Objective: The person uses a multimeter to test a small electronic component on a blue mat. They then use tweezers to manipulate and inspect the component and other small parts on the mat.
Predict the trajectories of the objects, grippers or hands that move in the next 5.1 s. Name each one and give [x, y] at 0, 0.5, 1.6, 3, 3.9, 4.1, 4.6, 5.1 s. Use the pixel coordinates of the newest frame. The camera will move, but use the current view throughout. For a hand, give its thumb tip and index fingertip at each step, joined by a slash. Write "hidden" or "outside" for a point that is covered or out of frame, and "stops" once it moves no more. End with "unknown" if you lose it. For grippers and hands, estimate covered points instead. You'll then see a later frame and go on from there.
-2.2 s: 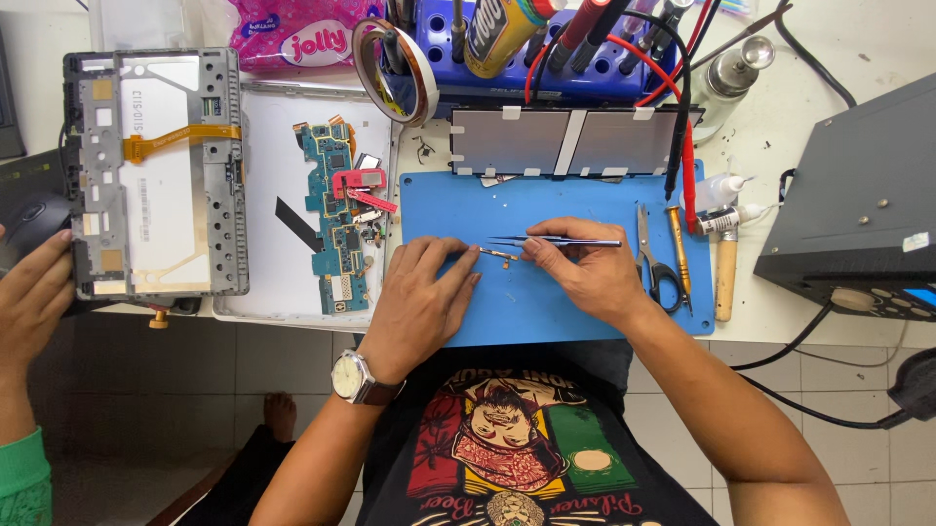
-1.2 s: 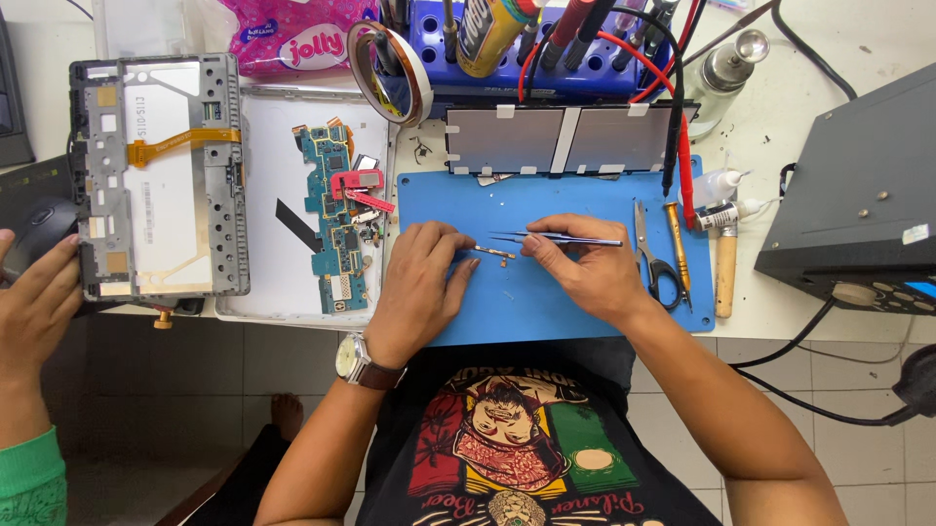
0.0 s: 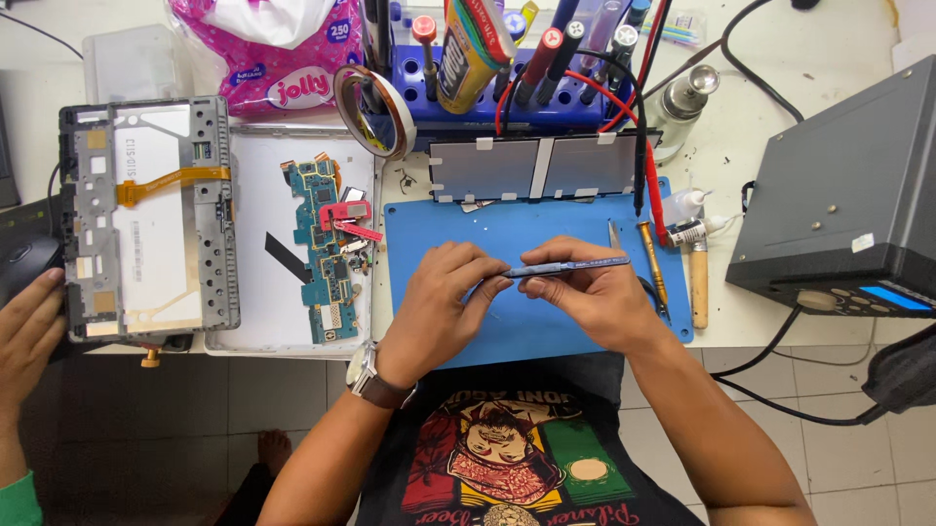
blue metal tweezers: [565, 267] [564, 262] [542, 253] [549, 280] [524, 285] stops
left hand: [508, 278]/[507, 277] [522, 307]/[523, 305] [481, 271]/[488, 275] [453, 277]/[448, 267] [447, 284]/[450, 281] stops
right hand: [528, 283]/[528, 263] [533, 286]/[529, 275] [527, 278]/[523, 243] [499, 286]/[507, 267] [487, 282]/[496, 275] [486, 282]/[494, 274] stops

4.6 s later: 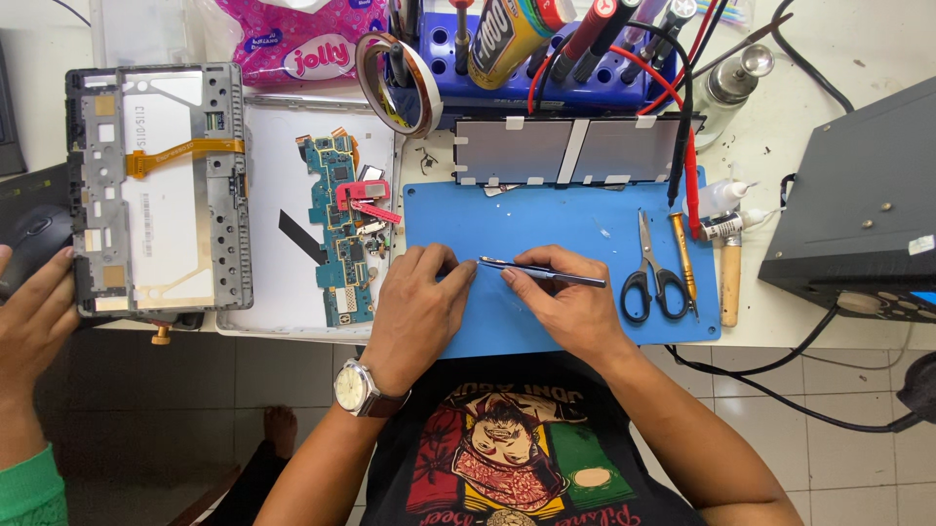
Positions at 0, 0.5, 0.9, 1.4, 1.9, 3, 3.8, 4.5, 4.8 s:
right hand: [504, 269]/[513, 263] [504, 271]/[511, 265] [503, 268]/[510, 264] [502, 271]/[507, 265] [502, 268]/[507, 264] [516, 276]/[512, 278] [527, 275]/[517, 277] stops

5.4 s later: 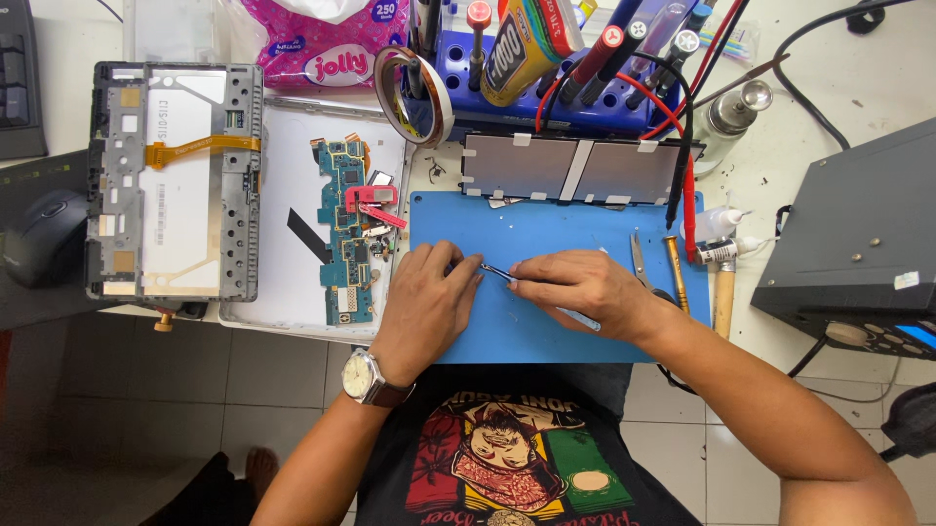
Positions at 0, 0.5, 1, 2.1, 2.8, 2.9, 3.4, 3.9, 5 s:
blue metal tweezers: [543, 297] [542, 301] [544, 304] [541, 301] [544, 301] [548, 300] [574, 279] [557, 275] [550, 294]
right hand: [532, 291]/[519, 292] [531, 293]/[518, 295] [537, 294]/[517, 294] [528, 290]/[515, 293] [532, 288]/[518, 291] [536, 289]/[521, 291] [535, 274]/[530, 267] [521, 269]/[527, 261] [515, 282]/[515, 267]

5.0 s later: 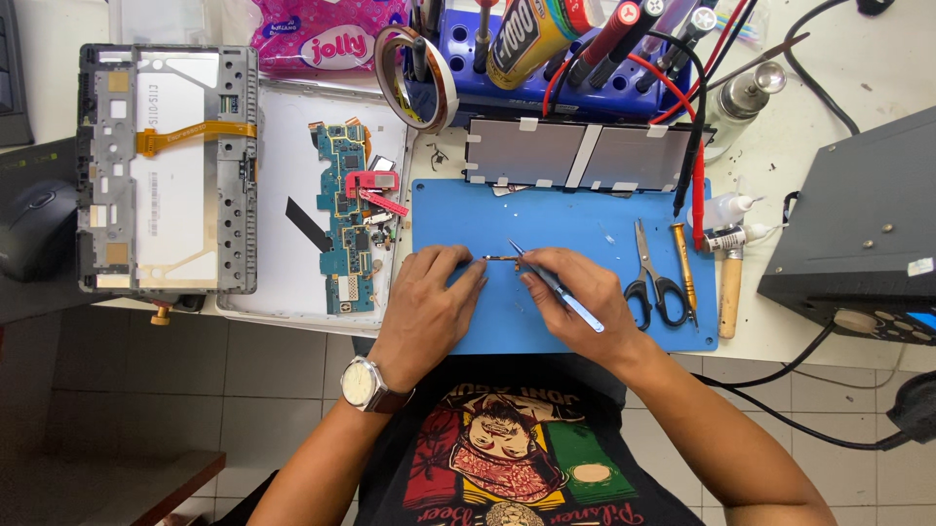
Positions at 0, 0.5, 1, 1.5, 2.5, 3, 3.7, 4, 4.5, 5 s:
blue metal tweezers: [557, 286] [562, 272] [577, 264] [561, 259] [558, 262] [557, 274] stops
right hand: [521, 274]/[522, 259] [528, 261]/[530, 249] [536, 258]/[539, 248] [530, 260]/[529, 250] [525, 264]/[524, 254] [523, 272]/[523, 262] stops

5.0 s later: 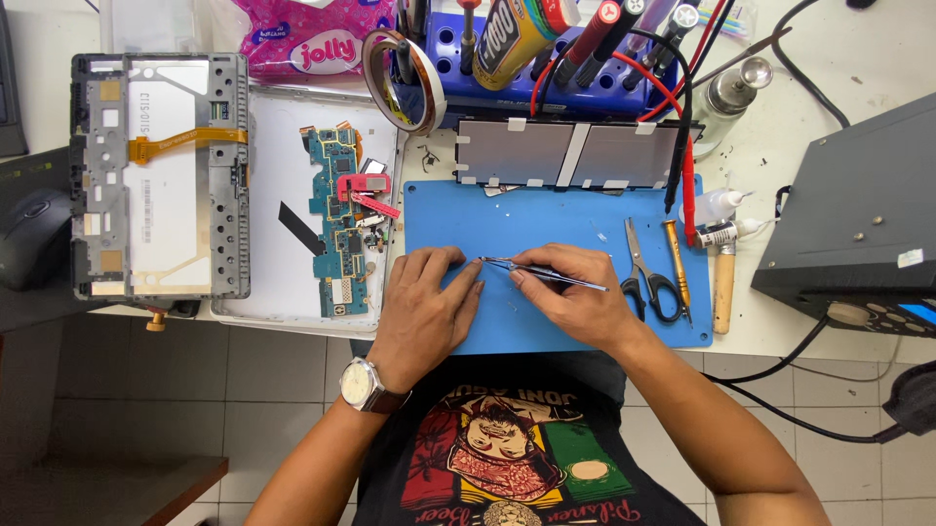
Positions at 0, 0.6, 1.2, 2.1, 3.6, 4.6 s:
blue metal tweezers: [546, 275] [548, 274] [551, 247] [544, 251] stops
right hand: [515, 267]/[513, 265] [515, 265]/[515, 261] [507, 246]/[512, 247] stops

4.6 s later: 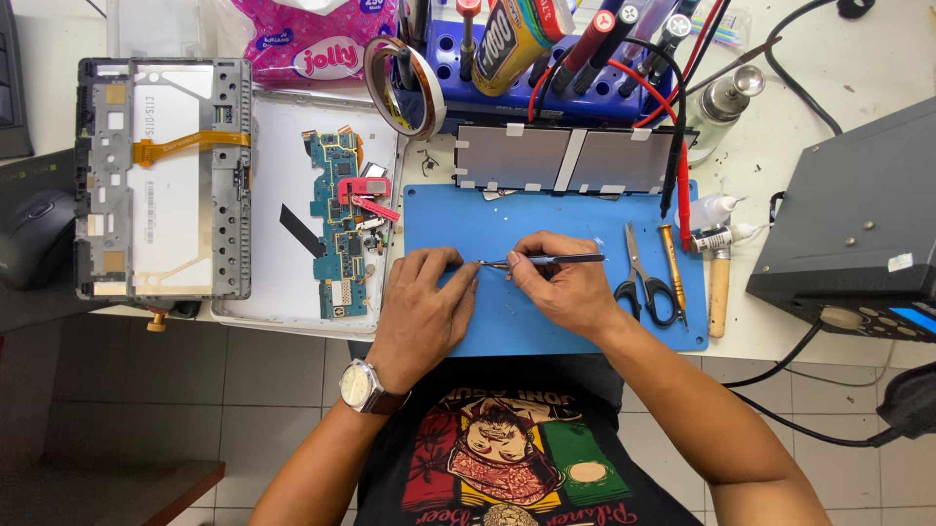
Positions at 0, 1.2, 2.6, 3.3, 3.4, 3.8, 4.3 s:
blue metal tweezers: [544, 260] [545, 259] [542, 263] [541, 281] [536, 288] [533, 292] [543, 286]
right hand: [507, 248]/[511, 264] [508, 249]/[511, 261] [505, 252]/[510, 262] [509, 267]/[507, 261] stops

